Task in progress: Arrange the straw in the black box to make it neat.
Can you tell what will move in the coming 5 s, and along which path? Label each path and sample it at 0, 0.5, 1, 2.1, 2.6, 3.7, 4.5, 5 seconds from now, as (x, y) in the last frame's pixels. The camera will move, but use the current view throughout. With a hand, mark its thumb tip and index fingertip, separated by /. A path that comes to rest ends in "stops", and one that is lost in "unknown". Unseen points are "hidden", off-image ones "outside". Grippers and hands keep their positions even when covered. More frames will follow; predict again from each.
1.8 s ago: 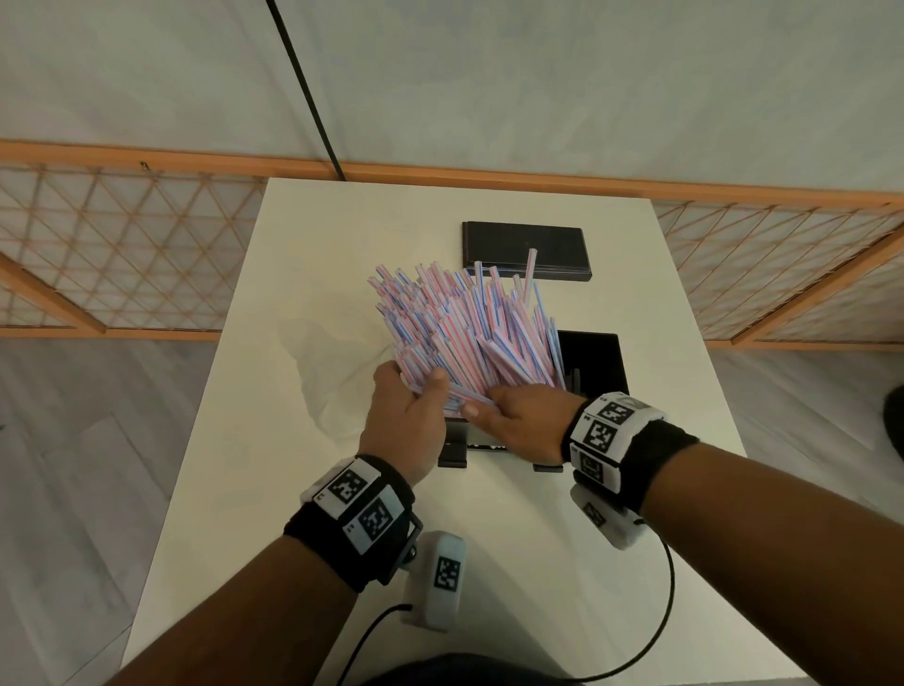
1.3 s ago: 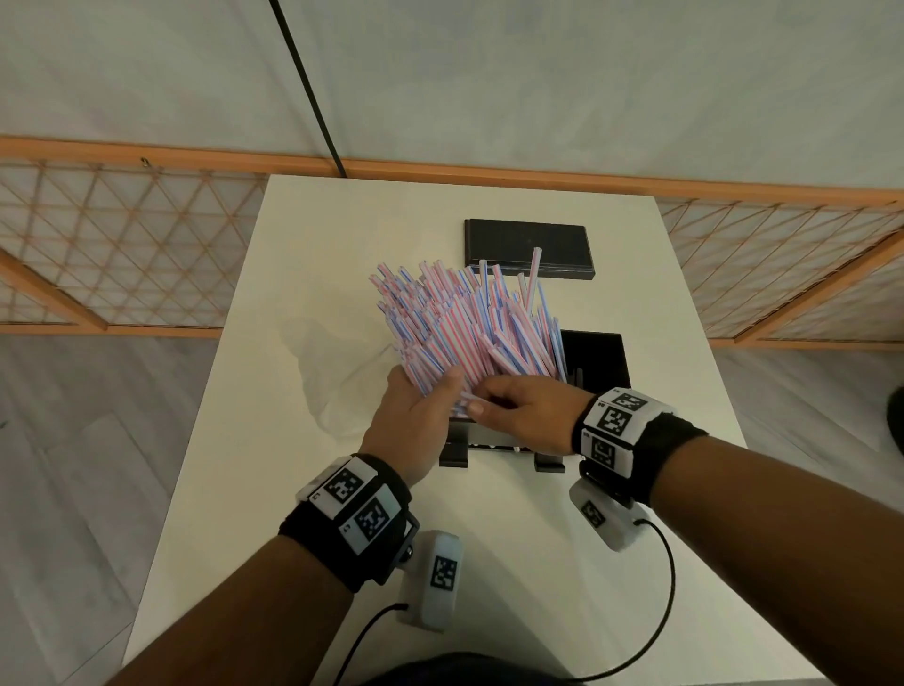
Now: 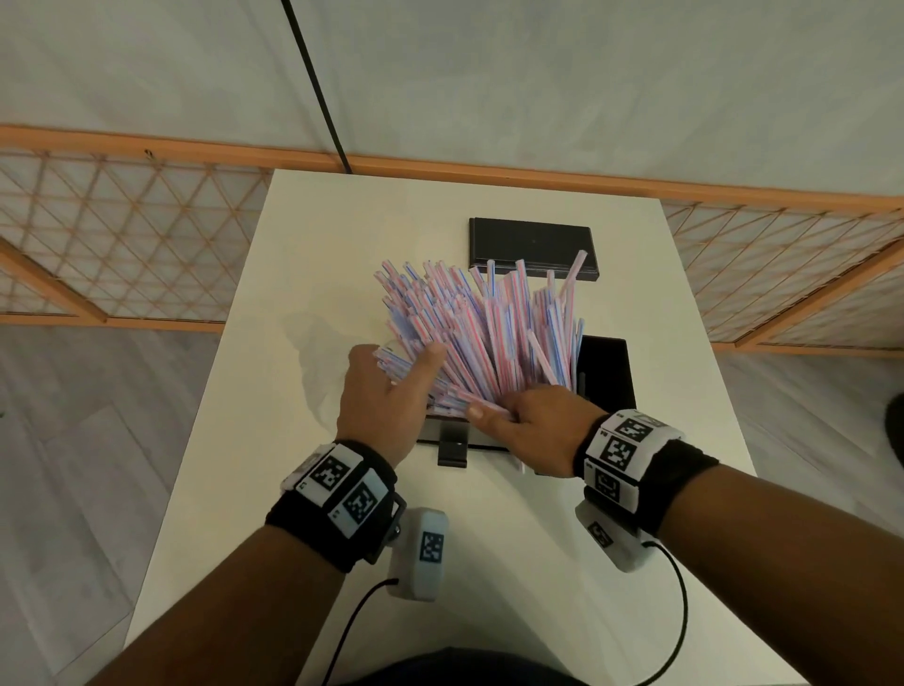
bunch of pink and blue striped straws: (480, 337) (469, 333) (470, 334) (461, 336) (462, 343) stops
left hand: (434, 336)/(403, 350) (429, 322)/(425, 330) (428, 312)/(395, 324) (371, 293)/(368, 301) (400, 305)/(389, 313) (396, 317)/(400, 318) (398, 305)/(405, 318) (395, 319)/(402, 323)
right hand: (470, 408)/(515, 442) (438, 428)/(470, 392) (452, 434)/(476, 407) (483, 384)/(496, 366) (539, 381)/(551, 363) (516, 378)/(525, 376) (522, 382)/(522, 374) (520, 371)/(529, 356)

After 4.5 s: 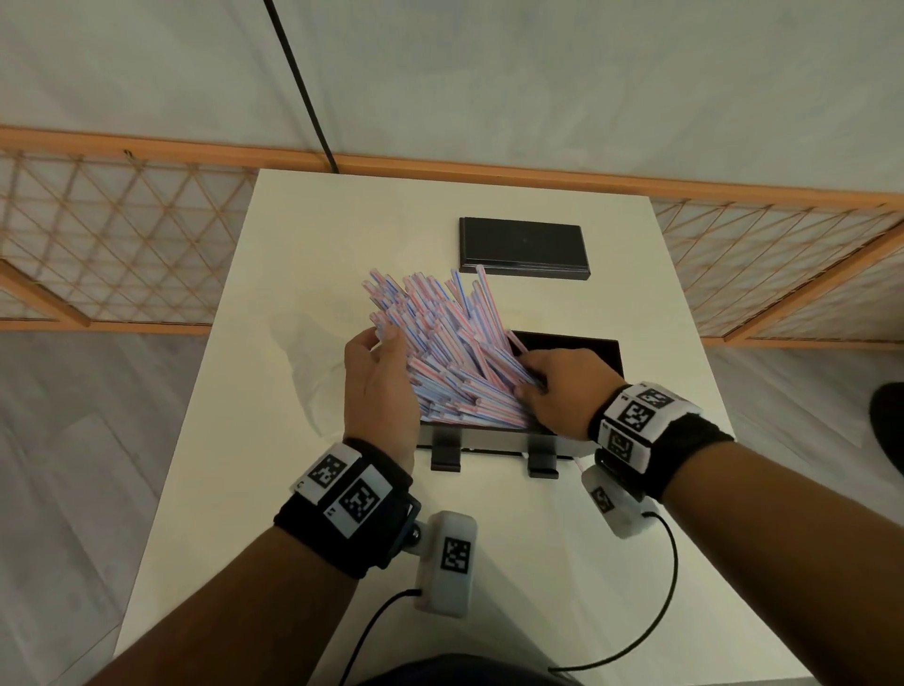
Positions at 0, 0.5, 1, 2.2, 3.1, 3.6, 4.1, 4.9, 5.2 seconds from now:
left hand: (388, 311)/(395, 323) (385, 325)/(392, 329) (388, 318)/(390, 336) (406, 336)/(401, 388) (405, 324)/(387, 353) (401, 331)/(396, 348) (409, 326)/(399, 347) (396, 311)/(400, 351) (394, 320)/(393, 361)
right hand: (514, 386)/(514, 377) (513, 375)/(521, 359) (478, 360)/(469, 319) (462, 420)/(465, 392) (516, 406)/(530, 381) (509, 363)/(513, 361) (509, 378)/(526, 372) (520, 413)/(527, 406) (524, 375)/(545, 388)

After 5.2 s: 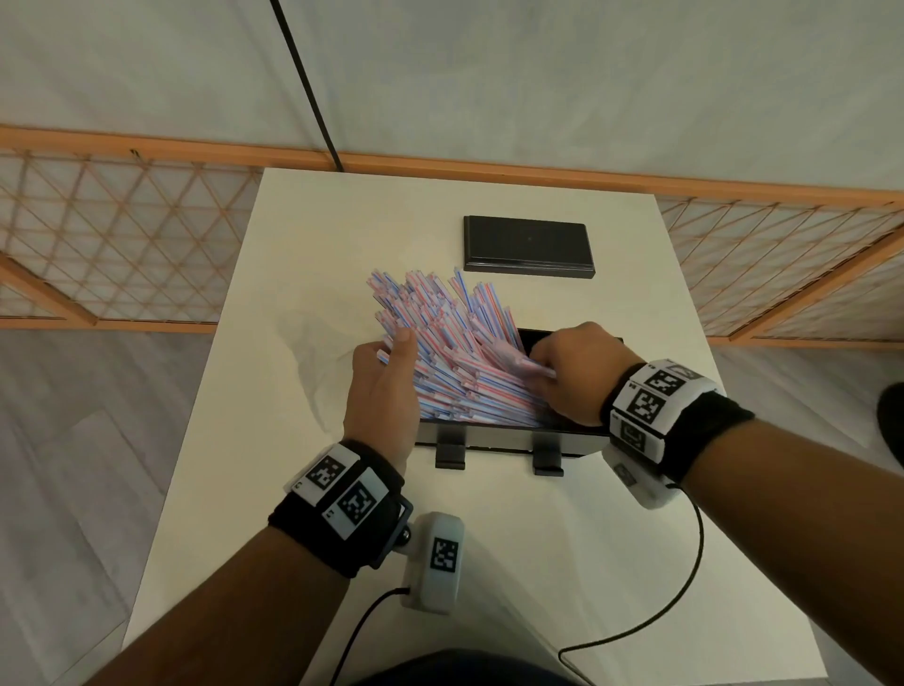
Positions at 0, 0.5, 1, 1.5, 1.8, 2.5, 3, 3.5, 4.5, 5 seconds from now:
left hand: (400, 317)/(398, 359) (398, 322)/(393, 347) (397, 322)/(401, 381) (390, 313)/(400, 328) (386, 317)/(405, 307) (379, 321)/(394, 317) (388, 306)/(398, 313) (406, 311)/(390, 314) (383, 311)/(377, 325) (428, 334)/(412, 329)
right hand: (529, 373)/(550, 386) (518, 403)/(549, 400) (480, 421)/(504, 430) (461, 426)/(472, 416) (459, 426)/(470, 423) (458, 443)/(483, 431) (453, 443)/(468, 417) (433, 437)/(457, 387) (470, 435)/(474, 387) (479, 439)/(509, 438)

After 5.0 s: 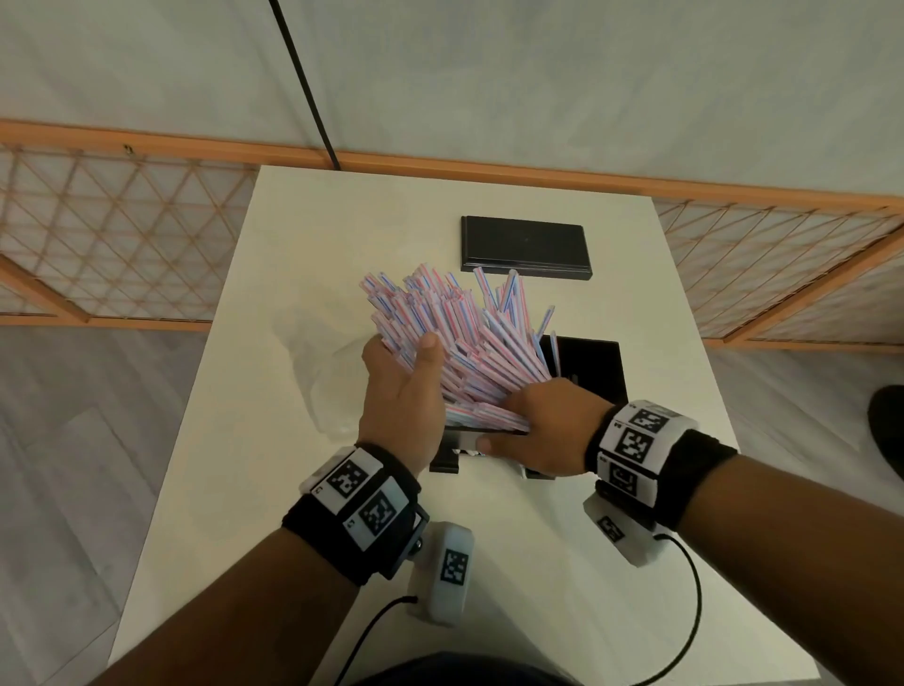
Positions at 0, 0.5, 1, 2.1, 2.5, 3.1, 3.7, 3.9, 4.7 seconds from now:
left hand: (425, 334)/(408, 329) (404, 323)/(399, 323) (420, 306)/(397, 313) (425, 334)/(408, 325) (415, 338)/(411, 345) (409, 315)/(401, 319) (427, 312)/(408, 325) (419, 317)/(410, 330) (432, 316)/(414, 319)
right hand: (475, 440)/(505, 439) (446, 445)/(485, 436) (438, 439)/(459, 420) (481, 451)/(503, 438) (460, 436)/(515, 446) (458, 428)/(466, 399) (501, 395)/(539, 401) (493, 404)/(518, 389) (479, 398)/(482, 333)

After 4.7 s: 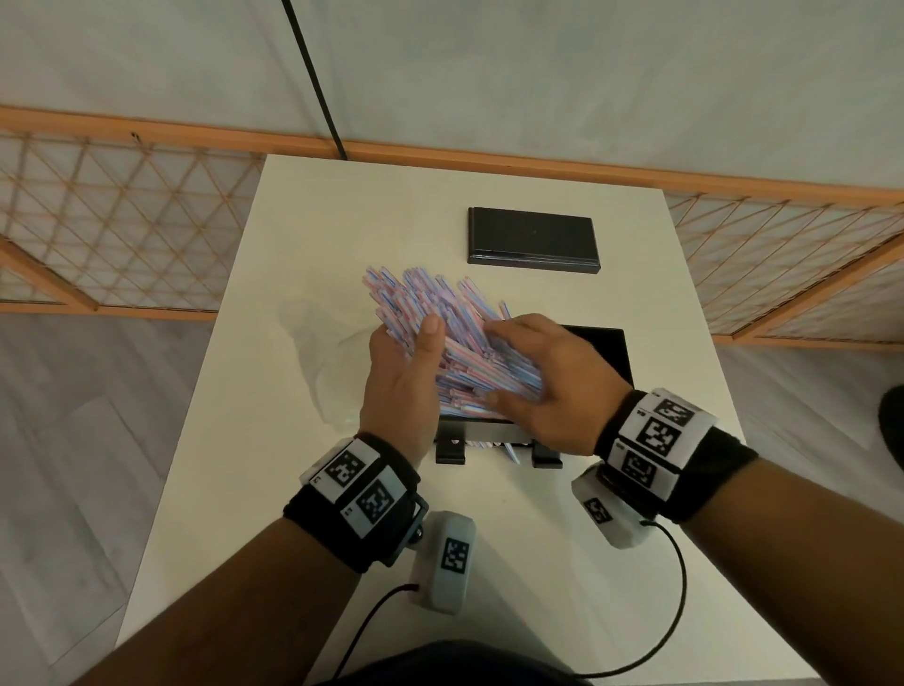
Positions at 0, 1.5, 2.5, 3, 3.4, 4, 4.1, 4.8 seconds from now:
left hand: (439, 308)/(421, 311) (431, 308)/(419, 320) (443, 307)/(421, 320) (439, 311)/(414, 301) (404, 309)/(381, 299) (418, 307)/(404, 311) (422, 308)/(407, 311) (425, 302)/(406, 312)
right hand: (485, 392)/(489, 326) (482, 429)/(509, 416) (465, 439)/(480, 402) (458, 426)/(476, 394) (514, 425)/(527, 396) (471, 445)/(499, 425) (474, 444)/(496, 421) (474, 453)/(484, 418)

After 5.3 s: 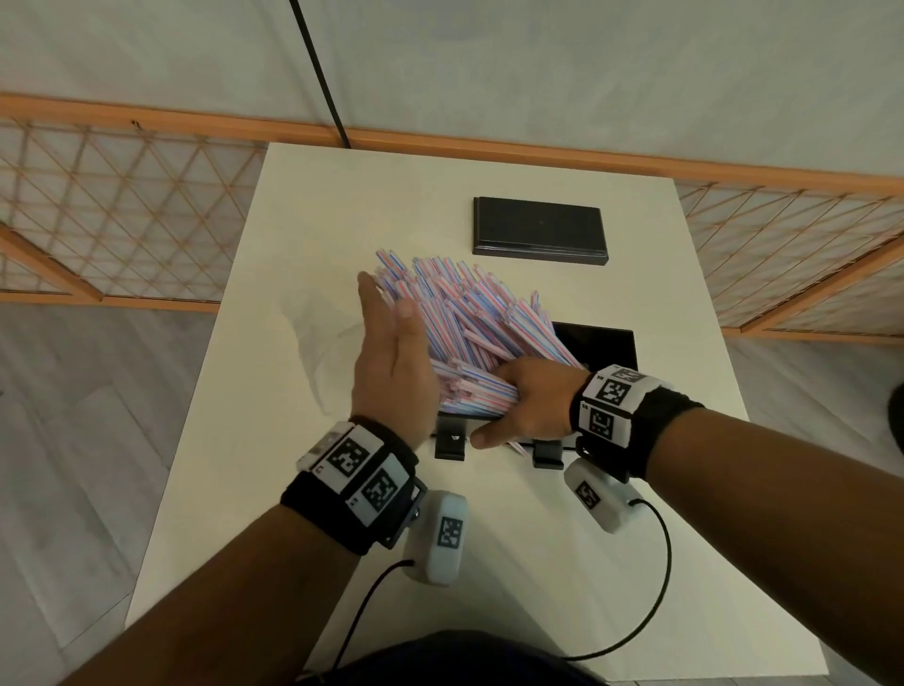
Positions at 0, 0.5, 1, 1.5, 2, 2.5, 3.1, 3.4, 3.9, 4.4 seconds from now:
left hand: (402, 302)/(362, 269) (436, 300)/(366, 285) (455, 307)/(391, 284) (444, 332)/(389, 297) (447, 321)/(369, 298) (444, 326)/(393, 307) (445, 319)/(396, 301) (448, 310)/(411, 297) (427, 311)/(411, 309) (415, 309)/(416, 308)
right hand: (467, 441)/(492, 419) (455, 436)/(494, 417) (450, 437)/(479, 402) (497, 439)/(521, 401) (491, 437)/(542, 447) (479, 466)/(504, 443) (455, 444)/(487, 424) (464, 440)/(514, 418) (474, 445)/(506, 427) (456, 446)/(472, 411)

